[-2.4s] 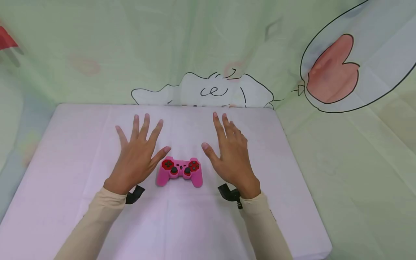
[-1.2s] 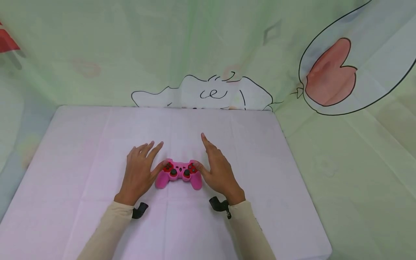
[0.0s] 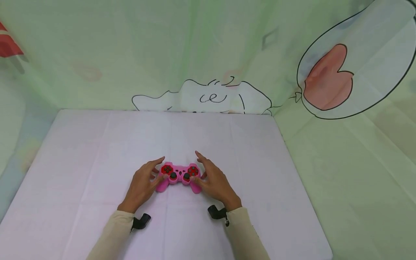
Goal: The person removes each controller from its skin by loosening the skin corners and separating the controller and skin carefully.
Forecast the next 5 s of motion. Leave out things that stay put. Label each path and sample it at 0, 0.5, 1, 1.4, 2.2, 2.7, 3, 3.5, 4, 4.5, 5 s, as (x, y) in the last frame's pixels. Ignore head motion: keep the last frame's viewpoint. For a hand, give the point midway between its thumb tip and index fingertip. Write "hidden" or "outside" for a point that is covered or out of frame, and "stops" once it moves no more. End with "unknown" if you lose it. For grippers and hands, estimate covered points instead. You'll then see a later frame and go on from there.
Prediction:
red game controller: (180, 173) (180, 173) (180, 173) (180, 172) (178, 170) (178, 170) (178, 170) (179, 168) stops
left hand: (176, 168) (178, 170) (178, 170) (178, 167) (176, 165) (175, 163) stops

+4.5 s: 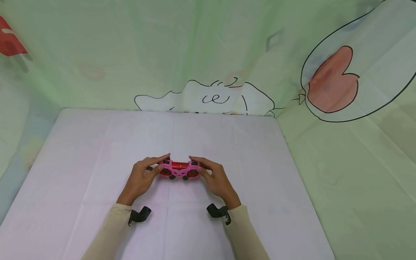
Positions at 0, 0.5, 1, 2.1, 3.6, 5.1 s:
left hand: (177, 160) (177, 162) (178, 164) (177, 171) (185, 171) (185, 173)
right hand: (202, 163) (202, 164) (200, 166) (200, 172) (194, 173) (200, 176)

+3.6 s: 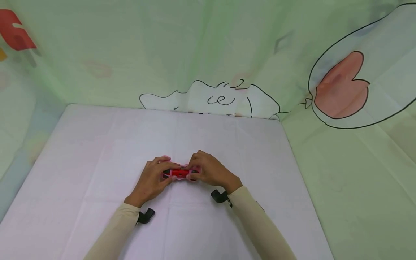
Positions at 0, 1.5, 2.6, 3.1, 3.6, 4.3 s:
right hand: (197, 174) (203, 177) (210, 184) (211, 180) (201, 175) (202, 176)

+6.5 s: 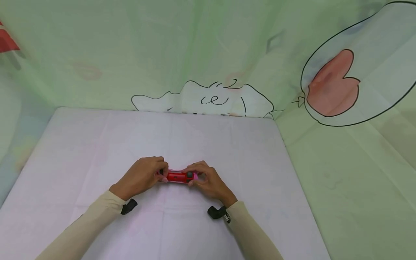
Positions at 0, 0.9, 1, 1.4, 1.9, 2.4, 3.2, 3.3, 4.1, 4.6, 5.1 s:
left hand: (175, 180) (166, 182) (166, 182) (169, 178) (173, 177) (170, 168) (169, 166) (170, 167) (170, 168) (169, 169) (169, 172)
right hand: (195, 178) (195, 178) (195, 178) (195, 178) (197, 179) (201, 171) (203, 166) (202, 166) (201, 165) (202, 166) (203, 169)

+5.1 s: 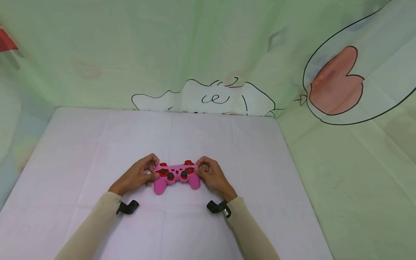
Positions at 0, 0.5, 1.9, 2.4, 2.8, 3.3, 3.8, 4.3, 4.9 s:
left hand: (170, 172) (171, 170) (172, 171) (170, 174) (173, 174) (177, 175) (180, 174) (183, 177) (183, 179)
right hand: (205, 168) (205, 170) (202, 171) (199, 175) (200, 174) (199, 171) (194, 173) (192, 173) (193, 183)

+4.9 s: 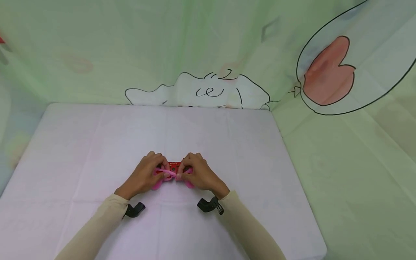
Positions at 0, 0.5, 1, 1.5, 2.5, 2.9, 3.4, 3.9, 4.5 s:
left hand: (178, 172) (178, 174) (177, 175) (175, 177) (177, 171) (178, 173) (176, 176) (166, 170) (165, 175)
right hand: (188, 176) (190, 175) (191, 174) (188, 175) (188, 176) (189, 173) (189, 174) (197, 169) (200, 173)

